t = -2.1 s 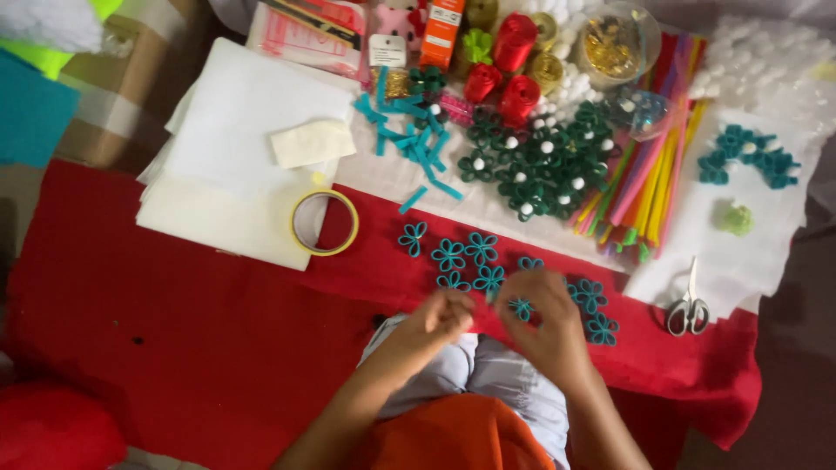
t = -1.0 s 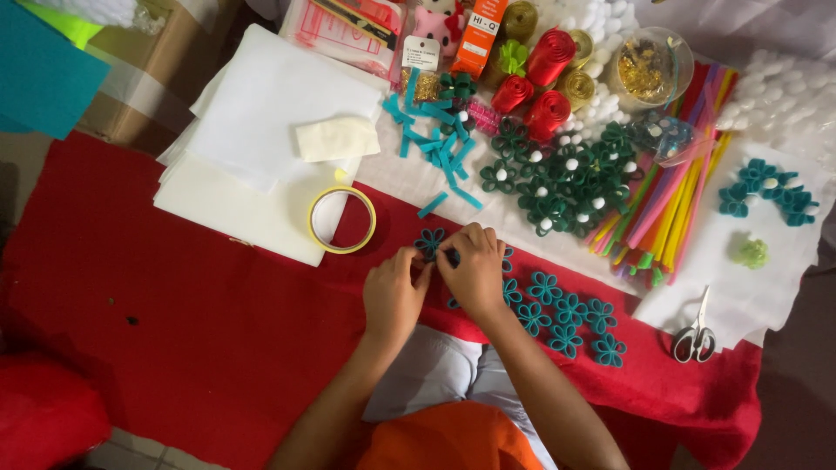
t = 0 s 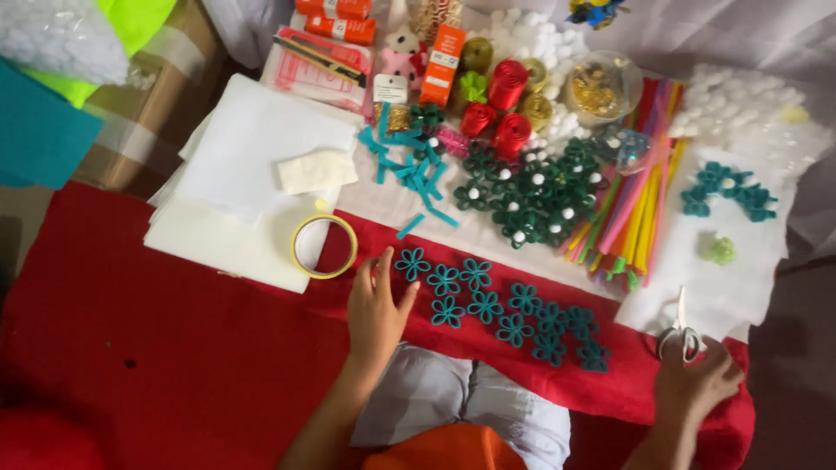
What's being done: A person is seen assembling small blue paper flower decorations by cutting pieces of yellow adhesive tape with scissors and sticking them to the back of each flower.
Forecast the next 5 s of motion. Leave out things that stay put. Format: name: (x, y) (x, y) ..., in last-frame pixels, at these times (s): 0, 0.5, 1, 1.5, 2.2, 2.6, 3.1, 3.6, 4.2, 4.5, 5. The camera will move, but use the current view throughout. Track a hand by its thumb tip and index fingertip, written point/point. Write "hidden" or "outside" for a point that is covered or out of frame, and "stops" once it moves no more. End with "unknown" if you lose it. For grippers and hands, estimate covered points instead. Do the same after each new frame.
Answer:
yellow tape roll: (324, 247) (324, 247) (330, 256) (519, 446) outside outside outside outside outside outside outside
black-handled scissors: (681, 332) (688, 332) (725, 361) (609, 456) outside outside (555, 468) (555, 463) (557, 461) outside (583, 459)
left hand: (414, 285)/(389, 250) (406, 281)/(377, 249) (363, 274)/(312, 225) outside/(539, 394) outside/(524, 409) outside/(528, 421) outside/(524, 423) outside/(522, 414) outside/(526, 414) outside/(527, 417) outside/(519, 421)
right hand: (676, 340)/(705, 341) (664, 338)/(691, 346) (695, 356)/(710, 367) outside/(566, 445) outside/(531, 431) outside outside outside outside outside/(526, 469) outside/(559, 446)

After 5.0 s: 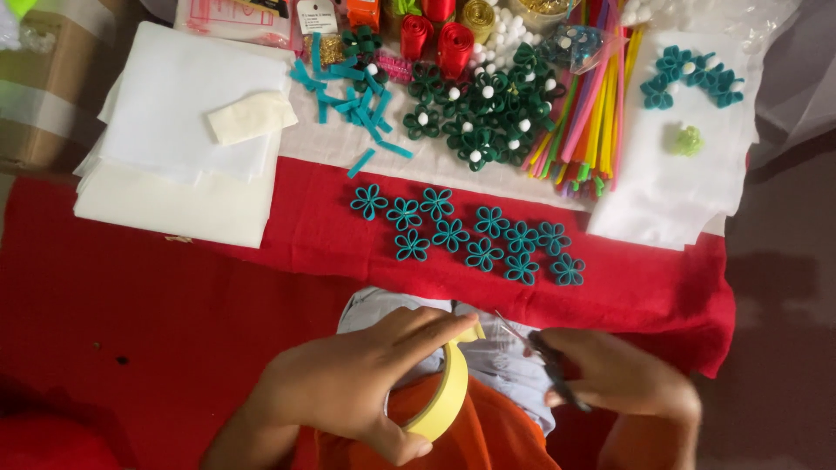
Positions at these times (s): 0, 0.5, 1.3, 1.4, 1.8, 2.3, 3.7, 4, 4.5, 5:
yellow tape roll: (428, 392) (433, 392) (433, 401) (431, 402) (428, 404) (425, 402) (276, 190) stops
black-handled scissors: (546, 356) (563, 352) (562, 350) (562, 350) (564, 353) (564, 354) (488, 302) (486, 309) (684, 223) (670, 219)
small yellow tape piece: hidden hidden hidden hidden hidden (485, 359) (457, 256) (451, 261) (338, 187) (338, 203)
left hand: (420, 448)/(467, 320) (419, 453)/(481, 320) (410, 458)/(482, 330) (410, 458)/(482, 331) (408, 459)/(479, 337) (402, 457)/(477, 336) (430, 267)/(427, 242) (437, 270)/(432, 262) (352, 214)/(338, 188) (343, 220)/(335, 206)
right hand: (542, 408)/(531, 356) (578, 399)/(583, 377) (582, 391)/(586, 376) (583, 389)/(584, 382) (588, 387)/(588, 386) (587, 385)/(591, 387) (468, 345)/(482, 298) (470, 347)/(480, 305) (663, 236)/(670, 244) (581, 185)/(573, 162)

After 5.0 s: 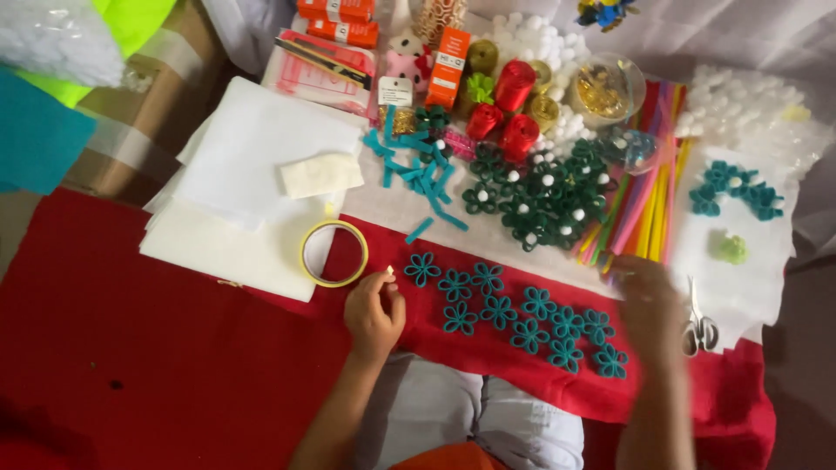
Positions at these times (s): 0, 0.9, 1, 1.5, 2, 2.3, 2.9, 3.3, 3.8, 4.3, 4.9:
teal felt strip: (418, 230) (412, 216) (434, 226) (564, 362) (570, 379) (578, 374) (579, 390) (580, 384) (572, 414) (555, 396) (547, 388)
small yellow tape piece: (389, 270) (383, 270) (380, 269) (392, 272) (567, 337) (576, 321) (569, 341) (569, 345) (564, 387) (574, 368) (578, 365)
left hand: (390, 287)/(387, 274) (383, 293)/(378, 272) (383, 295)/(378, 270) (403, 305)/(394, 276) (568, 375)/(567, 344) (578, 377)/(577, 331) (576, 399)/(566, 350) (582, 406)/(565, 353) (563, 426)/(571, 393) (550, 406)/(548, 373) (543, 410)/(542, 372)
right hand: (623, 287)/(617, 264) (423, 221)/(425, 221) (440, 237)/(439, 229) (580, 363)/(576, 357) (571, 397)/(580, 384) (572, 389)/(570, 384) (573, 400)/(570, 394) (571, 395)/(572, 389) (572, 392)/(575, 385) (550, 409)/(582, 367) (548, 401)/(589, 367)

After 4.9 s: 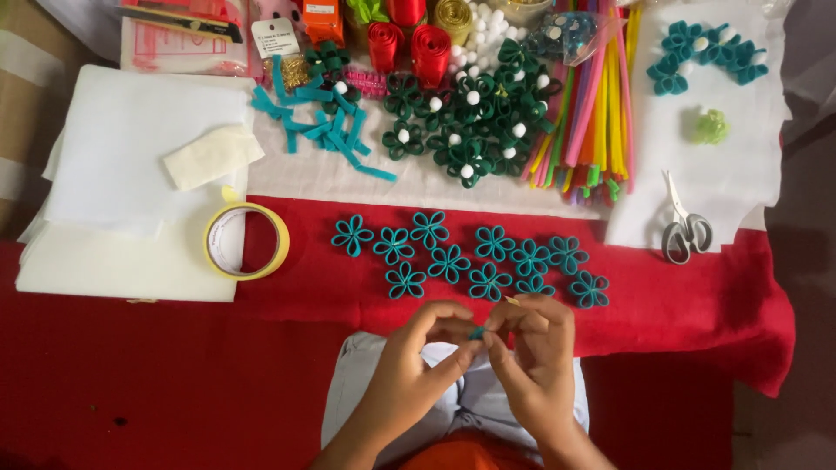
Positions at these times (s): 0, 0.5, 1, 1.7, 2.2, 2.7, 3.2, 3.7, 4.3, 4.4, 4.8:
teal felt strip: (477, 334) (469, 321) (476, 324) (485, 331) (494, 334) (488, 341) (480, 336) (491, 329) (569, 301) (609, 273) (629, 262)
small yellow tape piece: (511, 300) (500, 327) (494, 326) (502, 328) hidden hidden hidden hidden hidden hidden hidden
left hand: (473, 359)/(469, 318) (471, 336)/(469, 317) (475, 337)/(475, 319) (485, 345)/(487, 329) (488, 346)/(489, 331) (482, 344)/(481, 333) (473, 352)/(469, 320) (482, 385)/(479, 316) (477, 371)/(469, 313) (463, 361)/(458, 309) (348, 286)/(346, 259)
right hand: (487, 346)/(520, 300) (505, 337)/(508, 330) (496, 337)/(500, 326) (493, 340)/(525, 312) (495, 344)/(501, 329) (488, 358)/(495, 345) (494, 349)/(497, 345) (501, 347)/(506, 338) (568, 325)/(569, 313) (622, 296)/(627, 287) (634, 278)/(640, 273)

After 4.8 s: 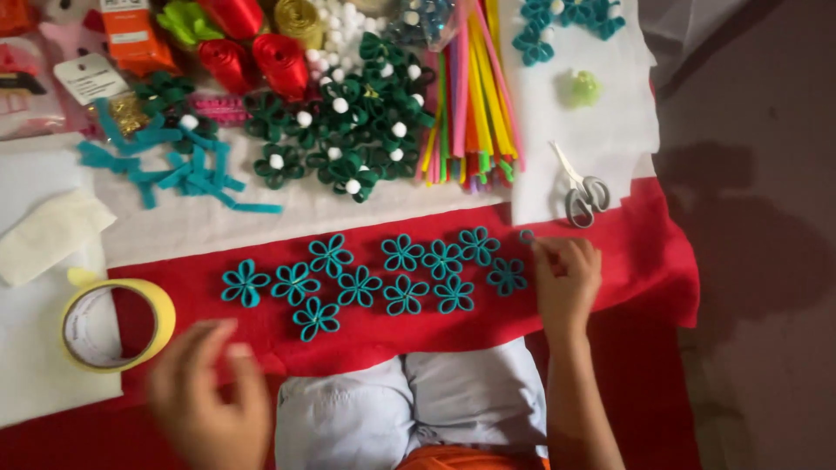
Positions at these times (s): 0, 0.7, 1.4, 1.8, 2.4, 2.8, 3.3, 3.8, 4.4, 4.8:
yellow tape roll: (116, 324) (114, 334) (340, 353) (370, 428) (391, 438) (393, 438) (399, 441) (396, 441) (362, 430) (140, 342)
black-handled scissors: (581, 191) (573, 191) (517, 287) (474, 386) (478, 390) (480, 389) (463, 385) (466, 381) (463, 374) (446, 362)
small yellow tape piece: hidden hidden hidden hidden hidden hidden hidden hidden (444, 333) (428, 349)
left hand: (240, 351)/(227, 325) (161, 357)/(141, 357) (332, 429)/(328, 404) outside outside outside outside outside outside (178, 377)/(152, 373)
right hand: (536, 251)/(539, 245) (576, 215)/(589, 201) (516, 318)/(498, 293) outside/(447, 372) outside/(453, 364) outside/(457, 362) (486, 461)/(444, 393) (491, 448)/(453, 392) (480, 423)/(442, 384) (451, 413)/(433, 333)

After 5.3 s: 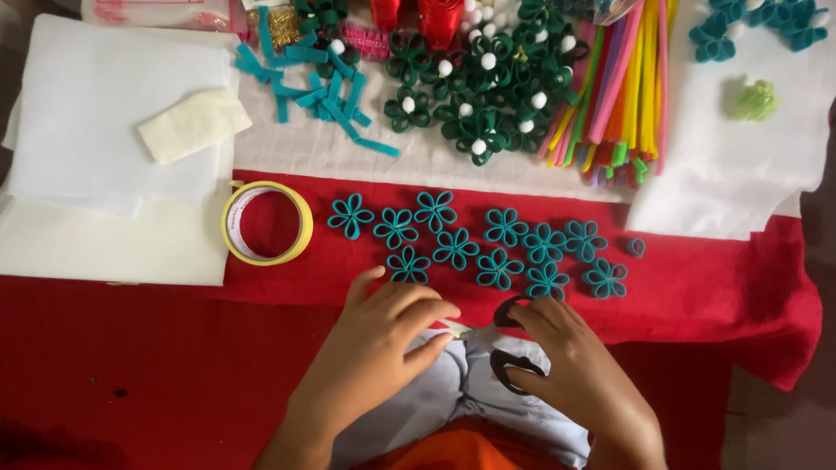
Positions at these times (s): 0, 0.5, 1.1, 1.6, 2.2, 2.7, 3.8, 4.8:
black-handled scissors: (499, 342) (498, 358) (758, 241) (746, 231) stops
teal felt strip: (346, 127) (346, 127) (346, 127) (346, 127) (338, 101) (527, 270) (505, 305) hidden
small yellow tape piece: (457, 329) (449, 347) (341, 235) (339, 245) (348, 246) (447, 245) (482, 279) (491, 299)
left hand: (447, 339)/(451, 310) (449, 347)/(449, 339) (352, 261)/(325, 235) (349, 258)/(328, 249) (349, 261)/(342, 245) (453, 294)/(450, 247) (498, 315)/(481, 277) (502, 324)/(488, 292)
right hand: (508, 376)/(505, 314) (512, 389)/(502, 330) (746, 263)/(758, 243) (479, 140)/(468, 122) (337, 96)/(333, 86) (531, 284)/(531, 262) (511, 326)/(511, 313) (493, 311)/(494, 289)

